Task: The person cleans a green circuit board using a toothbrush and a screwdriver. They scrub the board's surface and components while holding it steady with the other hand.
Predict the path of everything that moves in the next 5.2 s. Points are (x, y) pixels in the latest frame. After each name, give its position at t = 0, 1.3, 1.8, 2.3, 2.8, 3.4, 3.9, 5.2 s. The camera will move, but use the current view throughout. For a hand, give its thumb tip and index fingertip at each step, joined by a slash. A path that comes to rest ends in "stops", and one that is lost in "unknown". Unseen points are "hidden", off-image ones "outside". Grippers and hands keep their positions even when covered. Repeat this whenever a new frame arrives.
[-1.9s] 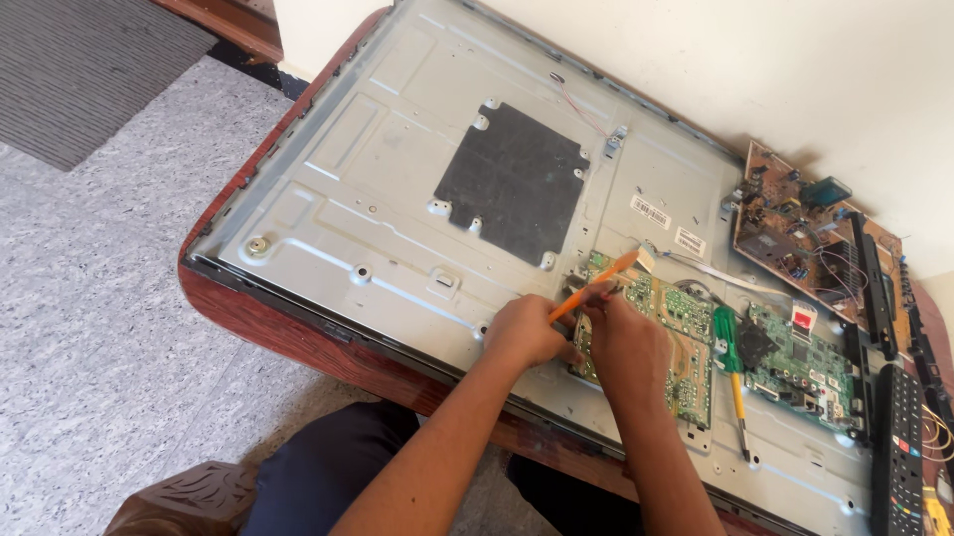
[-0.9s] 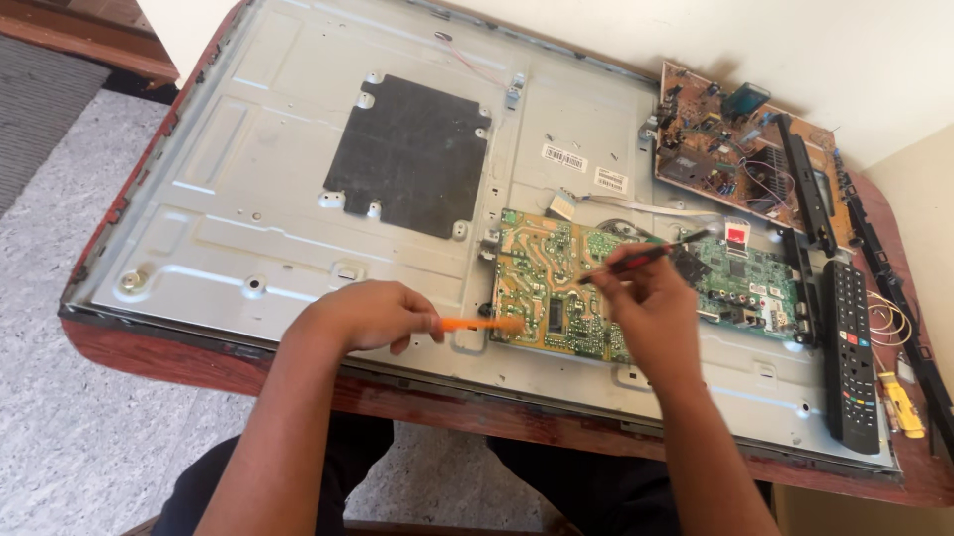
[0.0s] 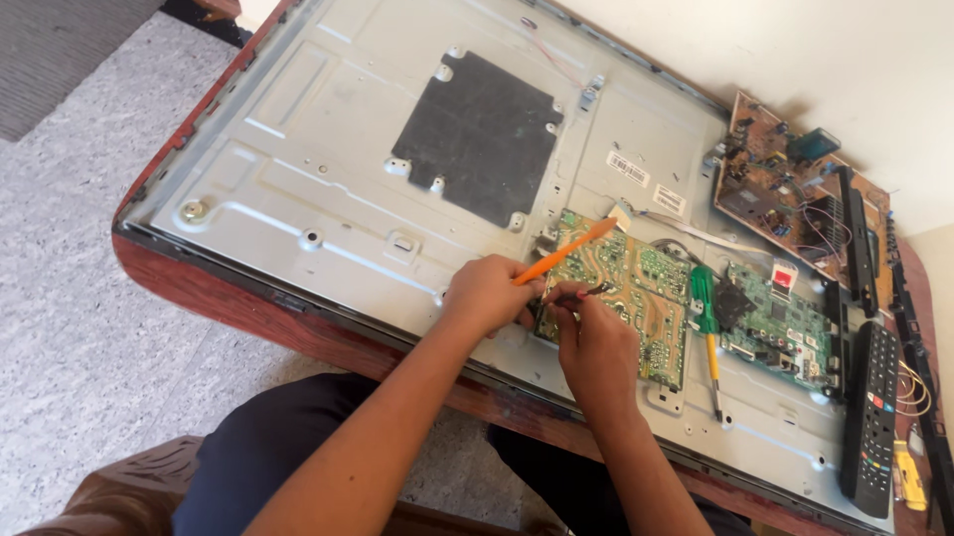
orange toothbrush: (560, 253) (569, 256) (569, 256) (568, 254) (568, 254) (567, 255) (541, 246) (491, 304)
red and black screwdriver: (575, 295) (580, 307) (568, 292) (563, 287) (569, 309) (570, 308) (697, 266) (664, 257)
left hand: (542, 285)/(540, 289) (547, 284)/(543, 292) (540, 288)/(543, 292) (556, 285)/(543, 297) (545, 282)/(542, 289) (548, 284)/(541, 292) (523, 254)/(515, 256) (467, 286)/(453, 304)
right hand: (557, 308)/(562, 307) (564, 317)/(564, 311) (556, 311)/(566, 309) (556, 305)/(560, 298) (556, 315)/(557, 310) (559, 318)/(558, 311) (646, 283)/(662, 270) (626, 278)/(637, 267)

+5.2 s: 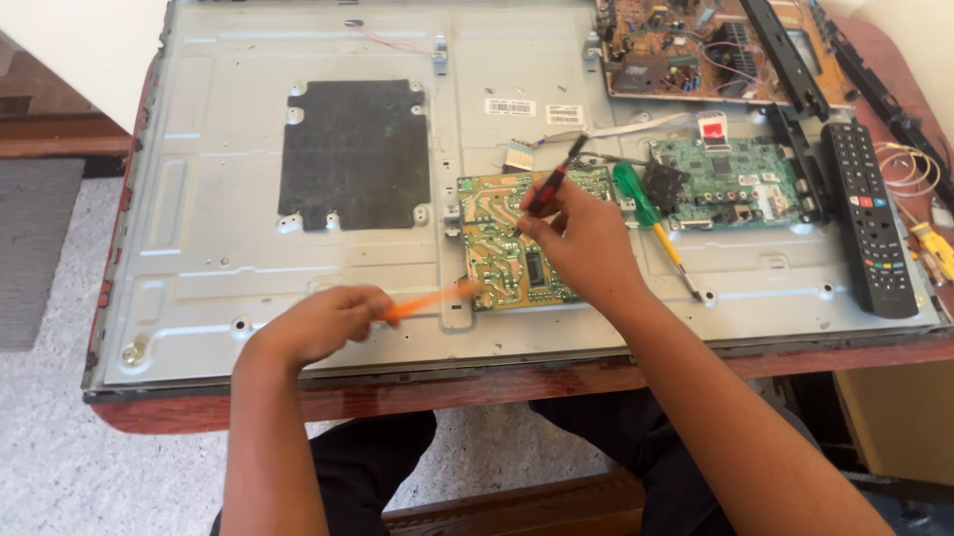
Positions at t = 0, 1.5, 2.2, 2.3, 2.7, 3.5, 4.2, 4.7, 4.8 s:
orange toothbrush: (423, 302) (439, 273) (424, 276) (427, 274) (426, 273) (427, 268) (426, 258) (427, 270) (425, 274)
red and black screwdriver: (550, 186) (481, 271) (484, 283) (480, 281) (468, 288) (471, 270) (474, 278) (471, 268) (467, 266)
left hand: (387, 299)/(391, 319) (483, 323)/(473, 275) (476, 321)/(465, 278) (476, 325)/(464, 278) (478, 325)/(463, 281) (473, 320)/(465, 274) (470, 315)/(463, 267) (474, 323)/(462, 275) (477, 325)/(467, 279)
right hand: (524, 223)/(531, 208) (483, 286)/(481, 277) (475, 299)/(480, 279) (477, 298)/(476, 276) (469, 298)/(475, 291) (471, 290)/(476, 275) (472, 295)/(473, 273) (476, 290)/(475, 272) (474, 285)/(474, 261)

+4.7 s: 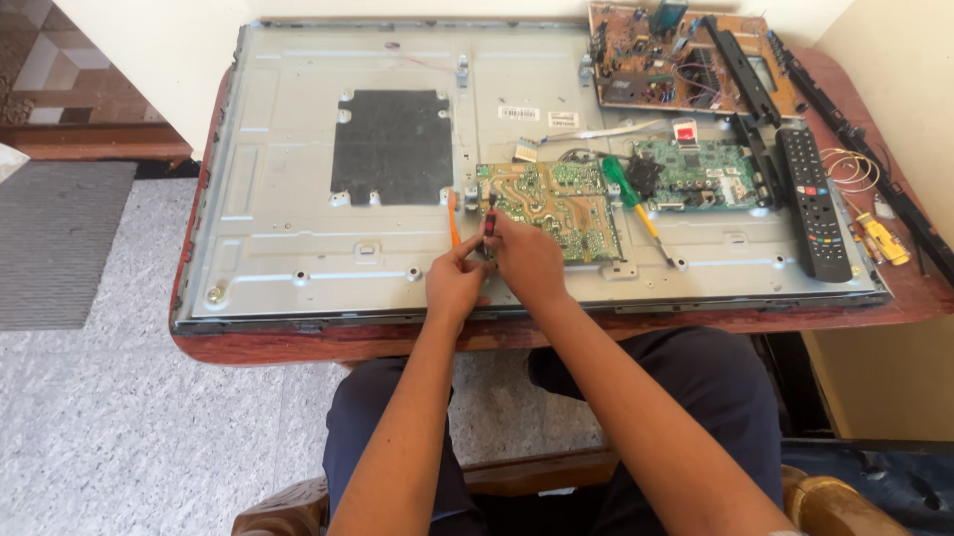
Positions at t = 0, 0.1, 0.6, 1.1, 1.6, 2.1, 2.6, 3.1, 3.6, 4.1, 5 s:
orange toothbrush: (455, 228) (453, 231) (453, 227) (451, 222) (449, 222) (454, 224) (451, 227) (460, 270) (446, 258) (440, 255) (455, 257)
red and black screwdriver: (489, 222) (486, 220) (488, 228) (494, 226) (479, 227) (486, 223) (578, 205) (588, 178) (583, 179) (570, 184) (545, 202)
left hand: (491, 268)/(481, 234) (493, 270)/(485, 236) (490, 267)/(481, 232) (489, 264)/(480, 230) (485, 265)/(479, 232) (490, 266)/(481, 233) (449, 254)/(441, 222) (441, 285)/(451, 264) (431, 274)/(442, 254) (418, 273)/(424, 259) (436, 273)/(433, 293)
right hand: (493, 238)/(492, 225) (491, 235)/(491, 217) (488, 239)/(491, 224) (490, 241)/(492, 229) (484, 244)/(486, 225) (491, 240)/(495, 230) (554, 231)/(559, 218) (564, 205)/(569, 190) (562, 208)/(567, 197) (551, 212)/(555, 197) (535, 231)/(537, 215)

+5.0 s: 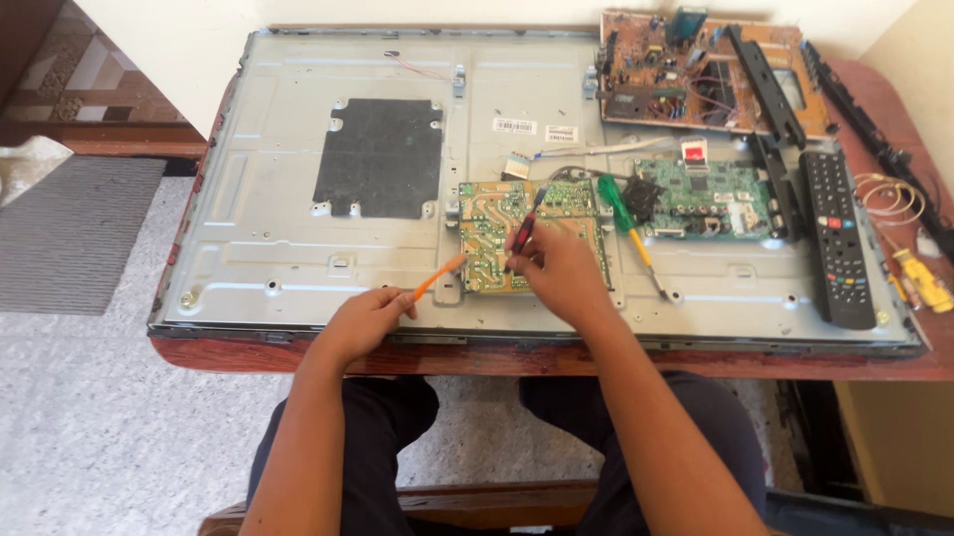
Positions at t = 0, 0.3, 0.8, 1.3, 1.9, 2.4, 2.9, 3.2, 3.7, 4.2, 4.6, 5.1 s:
orange toothbrush: (432, 280) (395, 242) (422, 250) (432, 256) stops
red and black screwdriver: (525, 232) (493, 240) (491, 241) (483, 250) (464, 256) (456, 244) (451, 240) (449, 249) (466, 239) (451, 255) stops
left hand: (409, 297)/(408, 316) (420, 270)/(420, 278) (461, 289)/(450, 271) (455, 289)/(450, 260) (463, 290)/(447, 255) (453, 289)/(447, 255) stops
right hand: (511, 262)/(515, 245) (475, 273)/(480, 255) (474, 262)/(475, 251) (465, 272)/(471, 258) (457, 269)/(455, 260) (448, 264)/(450, 250) (452, 258)/(456, 252) (450, 266)/(453, 255) (455, 263)/(459, 252) (449, 261)/(451, 245) (444, 262)/(449, 257) (453, 269)/(459, 262)

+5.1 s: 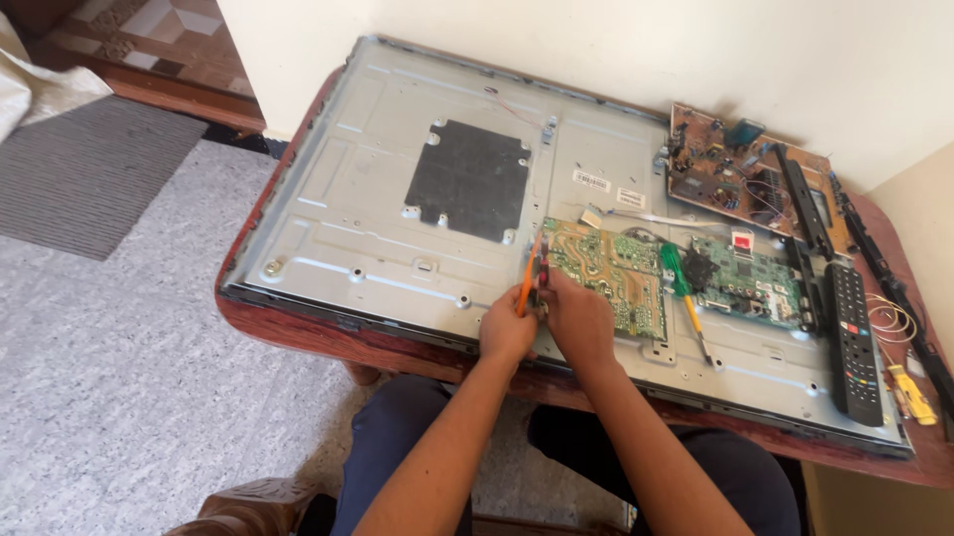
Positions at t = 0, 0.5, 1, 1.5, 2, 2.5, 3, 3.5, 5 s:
red and black screwdriver: (543, 277) (548, 276) (541, 284) (596, 285) (614, 310) (583, 307) (563, 282) (553, 280) (562, 288)
right hand: (545, 295)/(550, 290) (542, 291)/(544, 284) (539, 291)/(543, 286) (565, 295)/(568, 288) (579, 318)/(578, 304) (559, 306)/(556, 295) (549, 295)/(555, 286) (545, 291)/(549, 287) (549, 295)/(560, 284)

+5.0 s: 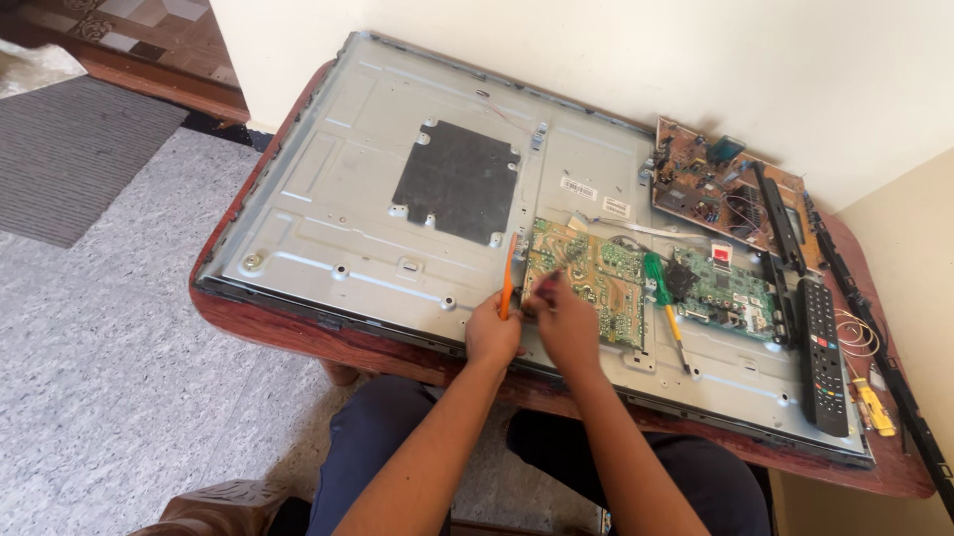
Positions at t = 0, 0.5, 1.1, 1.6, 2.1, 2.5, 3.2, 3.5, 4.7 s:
red and black screwdriver: (544, 289) (568, 303) (570, 291) (560, 280) (548, 278) (551, 277) (546, 282) (548, 290) (553, 293)
right hand: (532, 295)/(542, 284) (549, 304)/(560, 296) (542, 300)/(540, 291) (537, 294)/(538, 283) (536, 291)/(541, 285) (538, 292)/(542, 288) (536, 301)/(539, 298) stops

